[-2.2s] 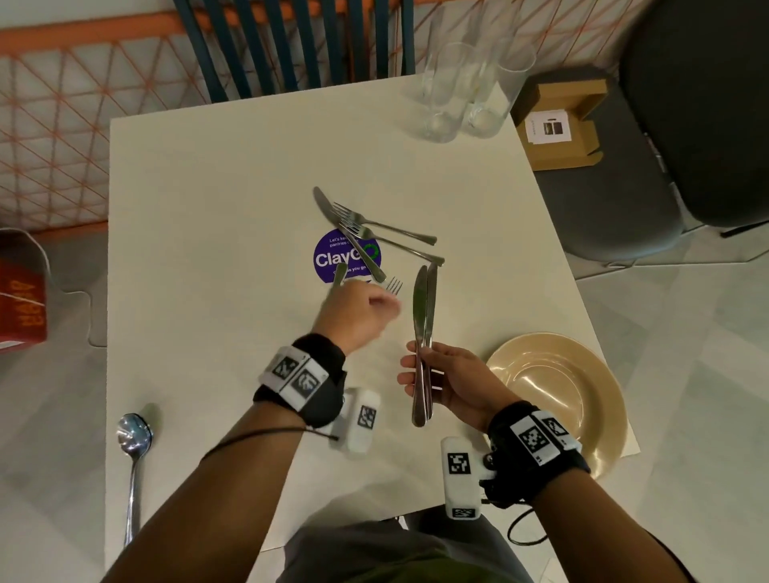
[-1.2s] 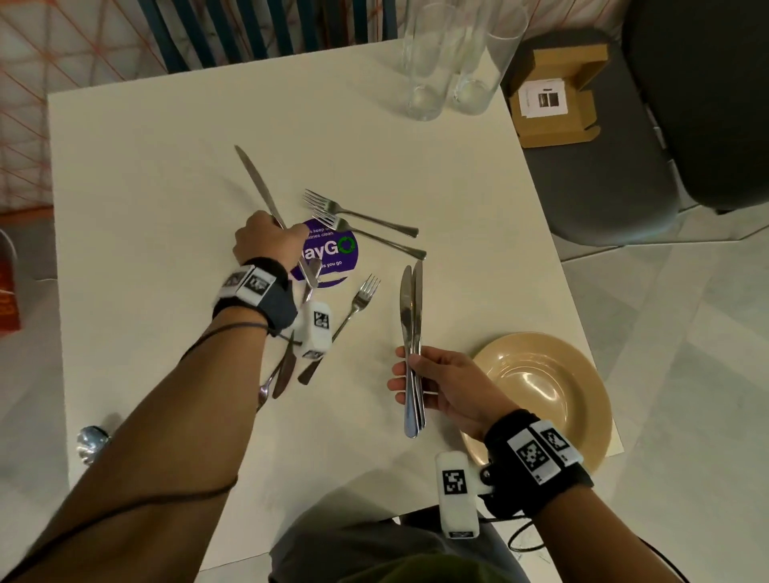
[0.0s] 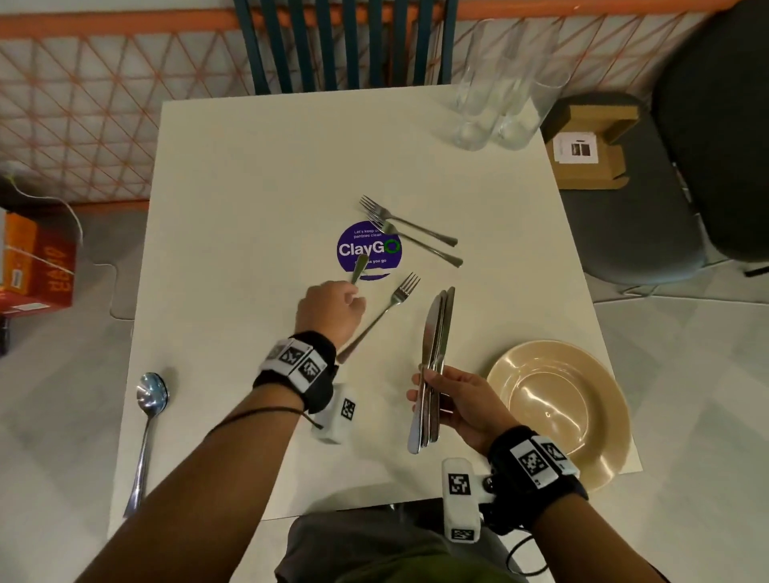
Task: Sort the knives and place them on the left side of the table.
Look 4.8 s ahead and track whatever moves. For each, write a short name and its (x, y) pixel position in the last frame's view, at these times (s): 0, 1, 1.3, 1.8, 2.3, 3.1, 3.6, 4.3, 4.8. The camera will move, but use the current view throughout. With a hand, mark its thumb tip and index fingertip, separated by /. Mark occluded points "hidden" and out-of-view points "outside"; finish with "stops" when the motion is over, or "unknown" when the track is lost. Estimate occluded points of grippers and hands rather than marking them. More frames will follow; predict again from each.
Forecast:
bunch of table knives: (431, 369) (421, 354) (424, 356) (422, 361) (397, 376) (286, 427) (259, 422) (244, 425) (248, 422)
table knife: (340, 307) (384, 348) (408, 379) hidden hidden hidden hidden hidden hidden
left hand: (363, 296)/(358, 299) (406, 358)/(414, 362) (407, 390)/(425, 380) (408, 408)/(421, 396) (389, 409)/(394, 391) (271, 465)/(286, 457) (234, 455)/(244, 441) (219, 449)/(216, 443) (229, 446)/(220, 438)
right hand: (425, 373)/(415, 377) (416, 358)/(400, 361) (417, 360)/(401, 365) (416, 365)/(399, 366) (393, 390)/(380, 389) (272, 448)/(266, 451) (247, 445)/(248, 450) (229, 448)/(239, 445) (238, 443)/(252, 434)

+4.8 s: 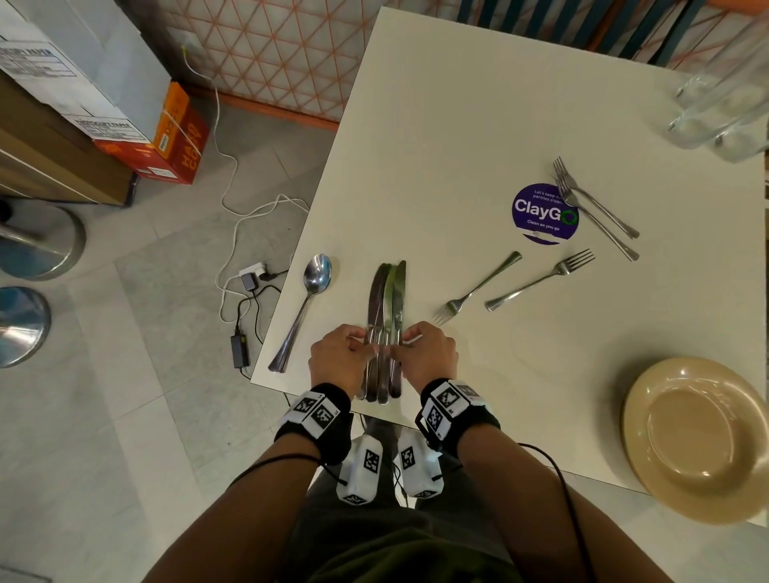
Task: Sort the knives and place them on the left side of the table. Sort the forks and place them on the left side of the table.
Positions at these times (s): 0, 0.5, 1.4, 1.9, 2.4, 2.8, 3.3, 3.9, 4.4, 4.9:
bunch of table knives: (384, 332) (369, 328) (355, 326) (364, 310) stops
metal fork: (477, 286) (477, 286) (477, 286) (477, 286) (480, 277) (558, 266) (613, 298) (611, 321) (611, 298) (664, 276)
metal fork: (540, 279) (540, 279) (540, 279) (540, 279) (540, 279) (540, 279) (540, 279) (528, 284) (551, 274) (629, 276)
left hand: (376, 344)/(368, 335) (353, 338)/(353, 326) (342, 335)/(337, 327) (471, 301)/(469, 286) (478, 281)/(475, 274) (576, 277)/(571, 281) (603, 290)/(625, 302) (526, 287)/(521, 282) (557, 294)/(558, 287) (645, 296)/(642, 286)
right hand: (384, 345)/(401, 341) (365, 342)/(378, 339) (356, 341)/(374, 341) (494, 358)/(494, 362) (584, 339)/(574, 344) (626, 296)/(599, 300) (619, 319)/(603, 306) (600, 334)/(594, 321) (599, 310)/(594, 298) (654, 274)/(637, 284)

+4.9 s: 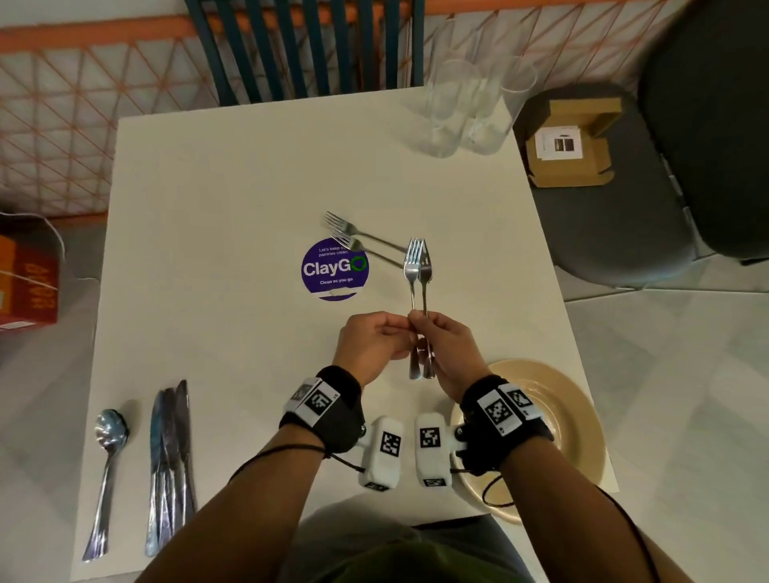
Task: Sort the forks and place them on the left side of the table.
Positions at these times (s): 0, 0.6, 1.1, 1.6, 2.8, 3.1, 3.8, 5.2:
metal fork: (379, 255) (379, 255) (382, 264) (435, 290) hidden hidden hidden hidden
metal fork: (376, 238) (376, 238) (376, 238) (376, 238) (367, 241) (367, 260) (382, 352) hidden
bunch of metal forks: (421, 309) (450, 290) (462, 291) (437, 293) (467, 284) (457, 297) (386, 351) (268, 461)
left hand: (413, 337)/(412, 325) (420, 283)/(421, 285) (385, 257)/(381, 267) (434, 285)/(428, 290) (385, 235)/(360, 238) (385, 261)/(371, 278) (383, 361)/(381, 356) (248, 485)/(254, 469)
right hand: (413, 312)/(405, 326) (449, 295)/(438, 299) (464, 297)/(450, 300) (443, 282)/(424, 307) (471, 294)/(455, 291) (462, 306)/(447, 304) (388, 346)/(374, 366) (265, 479)/(256, 464)

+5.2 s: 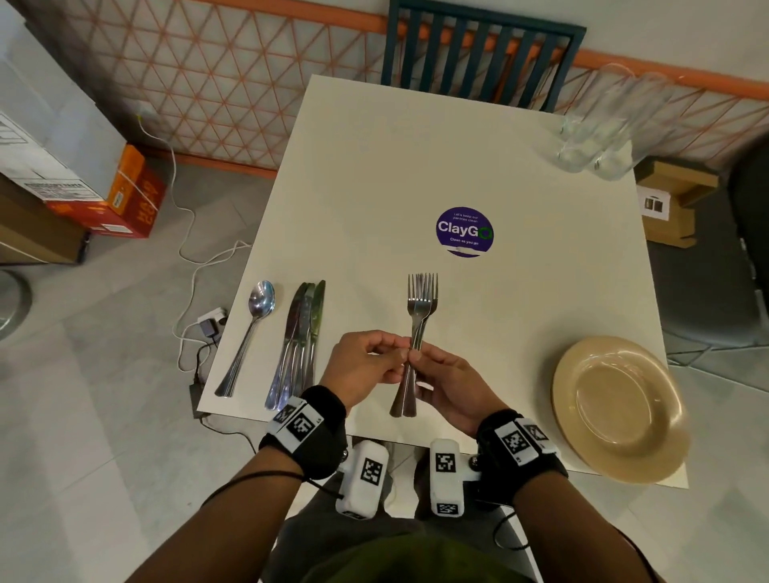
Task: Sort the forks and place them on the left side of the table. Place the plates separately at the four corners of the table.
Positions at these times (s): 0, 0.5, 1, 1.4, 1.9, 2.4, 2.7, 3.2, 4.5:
bunch of metal forks: (413, 345) (382, 361) (377, 366) (368, 358) (349, 349) (351, 347) (354, 341) stops
tan plate: (620, 409) (620, 409) (620, 409) (620, 409) (620, 409) (620, 409) (620, 409) (620, 409) (535, 235)
left hand: (406, 352)/(410, 343) (374, 393)/(374, 373) (364, 393)/(367, 379) (369, 379)/(364, 368) (345, 365)/(345, 355) (356, 367)/(352, 363) (360, 360)/(345, 344) (521, 358)/(517, 340) (490, 202)/(486, 192)
right hand: (412, 356)/(398, 347) (372, 380)/(364, 379) (370, 382)/(363, 383) (367, 375)/(360, 377) (421, 400)/(414, 397) (535, 514)/(530, 525) (576, 536)/(565, 531) (677, 483)/(659, 482) (634, 269)/(599, 266)

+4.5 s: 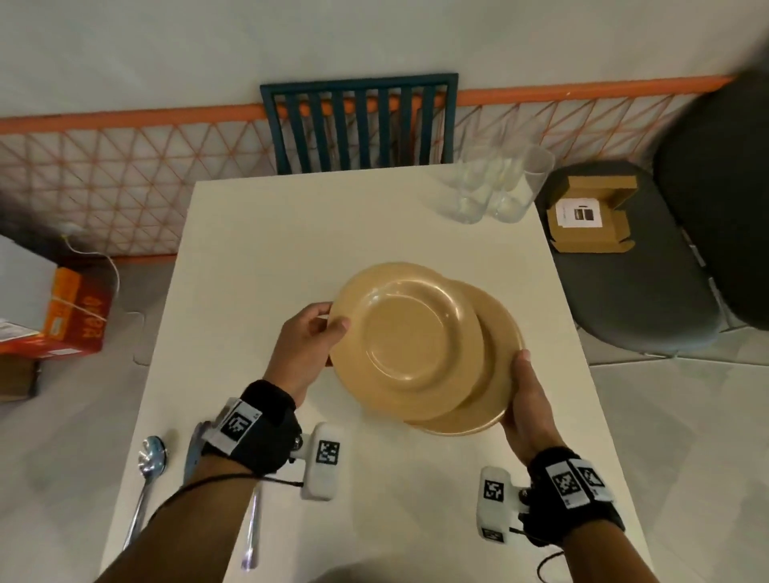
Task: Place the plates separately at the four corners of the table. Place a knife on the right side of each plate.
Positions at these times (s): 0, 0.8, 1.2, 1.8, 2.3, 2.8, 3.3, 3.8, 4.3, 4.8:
tan plate: (406, 340) (351, 213) stops
tan plate: (454, 359) (405, 340) (361, 335) (223, 323) (216, 324) stops
tan plate: hidden hidden (375, 338) (369, 392) (394, 418) (459, 373) (504, 324) stops
tan plate: hidden hidden hidden hidden hidden (473, 480) (501, 573) (425, 496) (392, 490) (362, 485)
left hand: (345, 321)/(344, 307) (315, 233)/(317, 230) (305, 312)/(307, 303) (171, 356)/(176, 346) (247, 379)/(244, 361) (392, 374)/(398, 357) (454, 336)/(451, 319) (281, 557)/(288, 544) unknown
right hand: (523, 350)/(495, 344) (459, 321)/(444, 316) (419, 317)/(408, 313) (423, 355)/(402, 366) (455, 396)/(436, 389) (551, 463)/(532, 450) (574, 555)/(555, 546) (487, 503)/(476, 488) unknown

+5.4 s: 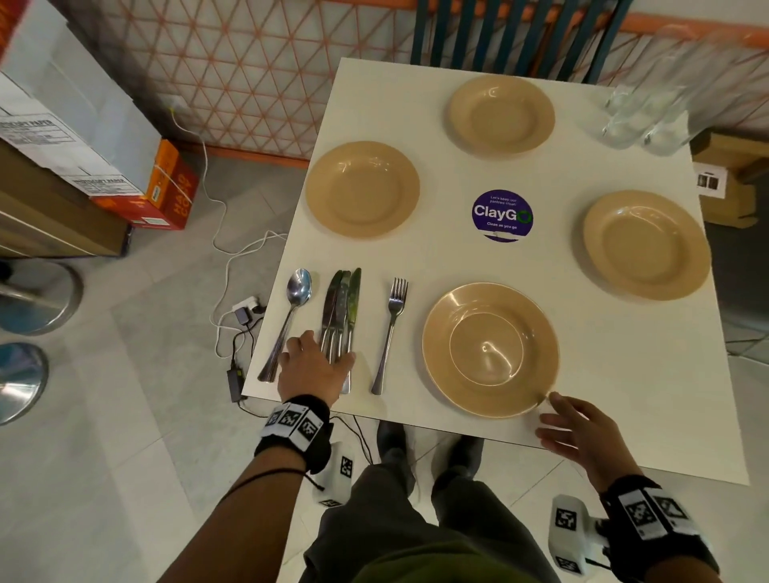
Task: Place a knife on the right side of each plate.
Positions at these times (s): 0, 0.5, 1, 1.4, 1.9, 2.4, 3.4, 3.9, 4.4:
bunch of table knives: (338, 329) (337, 329) (339, 325) (338, 318) (491, 345) (591, 406) (685, 429) (709, 431) (713, 413)
table knife: hidden hidden hidden hidden hidden (595, 394) (595, 378) (582, 375) (580, 374)
left hand: (353, 354)/(310, 335) (343, 351)/(320, 340) (344, 348)/(324, 337) (342, 336)/(331, 331) (500, 361)/(499, 359) (605, 415)/(598, 418) (603, 400)/(588, 396) (590, 391)/(573, 387) (589, 399)/(572, 393)
right hand: (553, 395)/(549, 400) (572, 397)/(567, 400) (526, 426)/(523, 448) (492, 397)/(482, 416) (510, 339)/(471, 340) (603, 395)/(570, 390) (683, 420)/(672, 421) (710, 436)/(698, 427) (719, 417)/(706, 418)

